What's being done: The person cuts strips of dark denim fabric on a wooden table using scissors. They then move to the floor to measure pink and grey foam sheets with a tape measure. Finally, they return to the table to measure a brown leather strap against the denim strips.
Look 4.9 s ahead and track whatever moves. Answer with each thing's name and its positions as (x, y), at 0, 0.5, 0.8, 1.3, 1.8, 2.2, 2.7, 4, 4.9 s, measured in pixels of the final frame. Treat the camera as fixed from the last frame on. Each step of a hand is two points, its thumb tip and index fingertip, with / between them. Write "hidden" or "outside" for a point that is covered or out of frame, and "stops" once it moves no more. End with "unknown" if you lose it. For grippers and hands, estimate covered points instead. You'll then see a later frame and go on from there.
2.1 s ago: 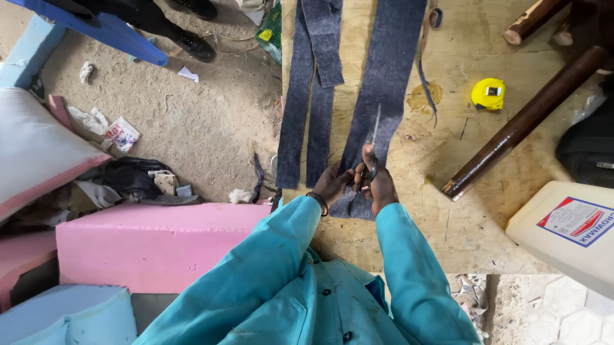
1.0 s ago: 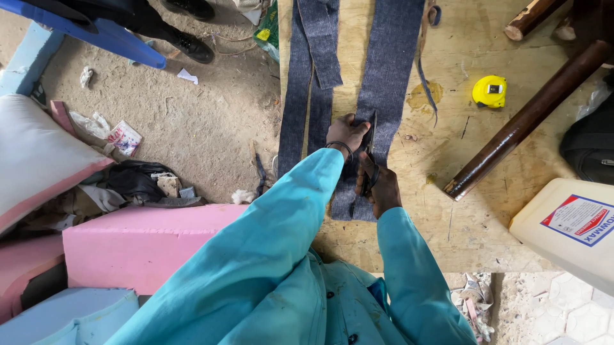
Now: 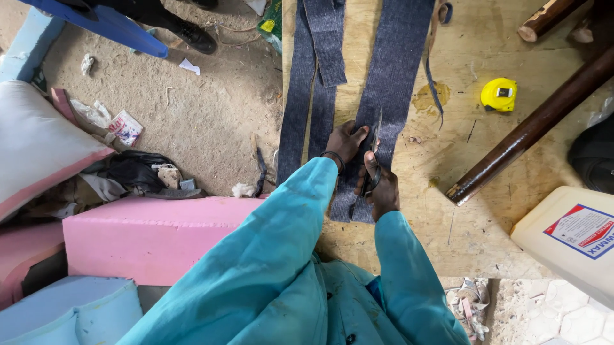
black-handled scissors: (373, 150) (374, 146) (373, 148) (380, 134) (384, 124) (385, 120) (396, 97) (384, 105) (386, 103)
left hand: (367, 127)/(358, 137) (368, 125)/(358, 138) (368, 129)/(359, 137) (369, 128)/(360, 126) (369, 129)/(357, 125) (369, 126)/(355, 123) (370, 124)/(356, 124) (387, 79)/(374, 85) (383, 78)/(379, 93)
right hand: (368, 152)/(359, 175) (365, 150)/(357, 172) (362, 152)/(360, 173) (376, 134)/(364, 159) (379, 123)/(367, 150) (376, 118)/(371, 143) (387, 93)/(379, 122) (371, 104)/(368, 128) (379, 100)/(372, 129)

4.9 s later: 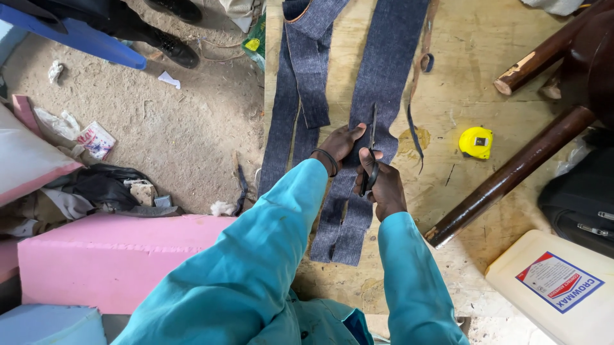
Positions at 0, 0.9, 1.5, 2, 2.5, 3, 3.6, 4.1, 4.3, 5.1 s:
black-handled scissors: (370, 150) (369, 143) (373, 137) (375, 129) (375, 130) (373, 130) (372, 130) (379, 115) (378, 115) (384, 96)
left hand: (368, 121)/(363, 131) (361, 128)/(354, 141) (361, 130)/(354, 143) (359, 129)/(355, 141) (362, 129)/(357, 140) (358, 128)/(359, 137) (360, 131)/(359, 142) (358, 131)/(359, 133) (357, 131)/(360, 132) (359, 130)/(352, 128)
right hand: (363, 148)/(356, 173) (360, 142)/(357, 165) (367, 132)/(359, 160) (375, 124)/(356, 158) (370, 128)/(362, 154) (363, 132)/(356, 157) (361, 129)/(359, 151) (369, 110)/(365, 138) (366, 109)/(364, 136) (374, 90)/(371, 117)

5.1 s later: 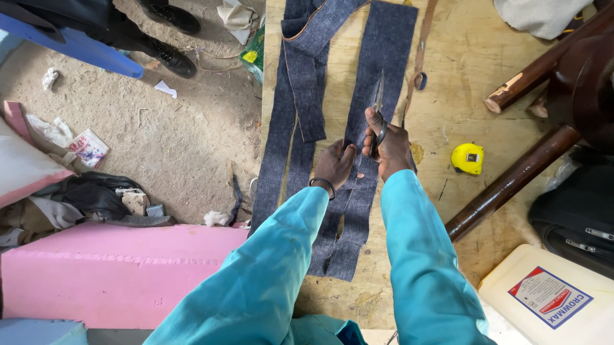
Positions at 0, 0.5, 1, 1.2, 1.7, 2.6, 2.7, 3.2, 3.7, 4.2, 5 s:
black-handled scissors: (377, 113) (385, 92) (396, 77) (393, 71) (403, 56) (416, 44) (417, 43) (430, 34) (485, 32) (365, 266) (316, 241)
wide dark denim strip: (363, 146) (362, 149) (364, 151) (365, 147) (366, 148) (369, 144) (368, 145) (369, 143) (369, 152) (366, 159) (376, 161)
left hand: (353, 145)/(346, 142) (354, 146)/(349, 143) (353, 147)/(353, 152) (354, 146)/(354, 153) (353, 148)/(355, 155) (354, 151)/(356, 155) (355, 151)/(356, 156) (354, 152)/(354, 156) (356, 150)/(355, 158) (352, 165)/(338, 142) (325, 258)/(329, 254)
right hand: (367, 108)/(365, 133) (379, 87)/(371, 118) (395, 73)/(375, 108) (389, 67)/(379, 99) (402, 52)/(384, 89) (406, 37)/(402, 70) (405, 38)/(401, 69) (425, 17)/(414, 56) (459, 46)/(446, 45) (342, 275)/(342, 275) (282, 263)/(292, 259)

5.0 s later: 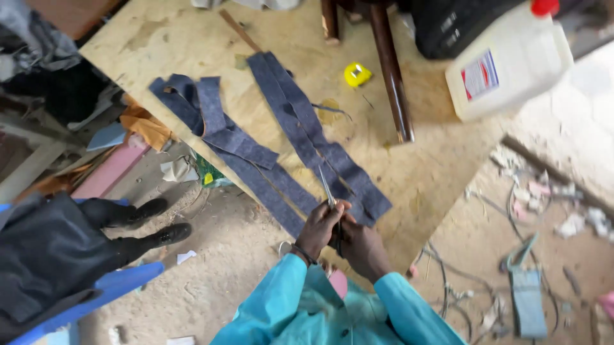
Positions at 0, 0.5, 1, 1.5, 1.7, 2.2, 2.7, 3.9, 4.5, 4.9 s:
black-handled scissors: (332, 204) (367, 194) (354, 172) (343, 168) stops
yellow tape measure: (357, 75) (357, 75) (357, 75) (357, 75) (361, 77) (346, 150) (302, 291) outside outside outside
left hand: (344, 204)/(350, 204) (379, 197)/(385, 198) (352, 185)/(348, 181) (365, 110)/(366, 86) (361, 93)/(370, 69) (349, 155)/(349, 156) (306, 306)/(305, 294) outside outside outside
right hand: (337, 241)/(341, 234) (349, 233)/(359, 230) (383, 194)/(389, 189) (339, 204)/(341, 205) (343, 220)/(344, 223) (334, 213)/(343, 213) (306, 300)/(309, 297) outside outside outside

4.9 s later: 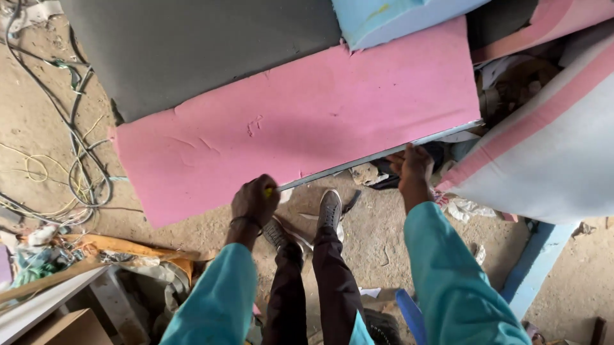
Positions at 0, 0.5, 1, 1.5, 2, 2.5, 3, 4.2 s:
yellow tape measure: (269, 191) (245, 195) (245, 188) (211, 203) (128, 235) (145, 220) (144, 224) (132, 228)
left hand: (276, 192)/(275, 189) (252, 193)/(252, 190) (251, 188)/(250, 184) (220, 200)/(220, 196) (143, 229)/(142, 226) (151, 223)/(150, 219) (146, 227)/(156, 219) (149, 223)/(150, 220)
right hand: (411, 143)/(417, 147) (417, 135)/(410, 139) (416, 133)/(410, 143) (335, 169)/(341, 163) (325, 165)/(324, 157) (338, 152)/(338, 152) (327, 161)/(327, 156) (314, 169)/(314, 164)

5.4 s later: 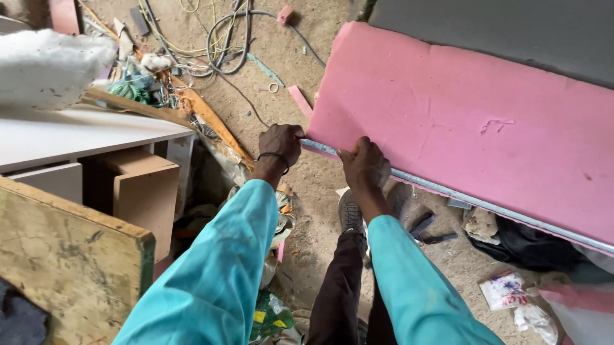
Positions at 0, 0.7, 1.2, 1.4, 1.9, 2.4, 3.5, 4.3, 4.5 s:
yellow tape measure: (293, 140) (295, 136) (321, 112) (345, 105) (350, 86) (356, 91) (367, 98) (289, 101) (284, 113)
left hand: (300, 140)/(302, 139) (297, 133)/(299, 135) (346, 125)/(337, 121) (369, 129)/(357, 120) (358, 105)/(349, 105) (340, 116)/(346, 106) (362, 116)/(357, 110) (314, 114)/(310, 110) (306, 123)/(302, 118)
right hand: (339, 153)/(355, 154) (326, 150)/(354, 152) (345, 141)/(343, 154) (334, 158)/(336, 159) (359, 134)/(359, 141) (340, 120)/(360, 134) (366, 134)/(370, 137) (316, 126)/(316, 120) (315, 129)/(318, 127)

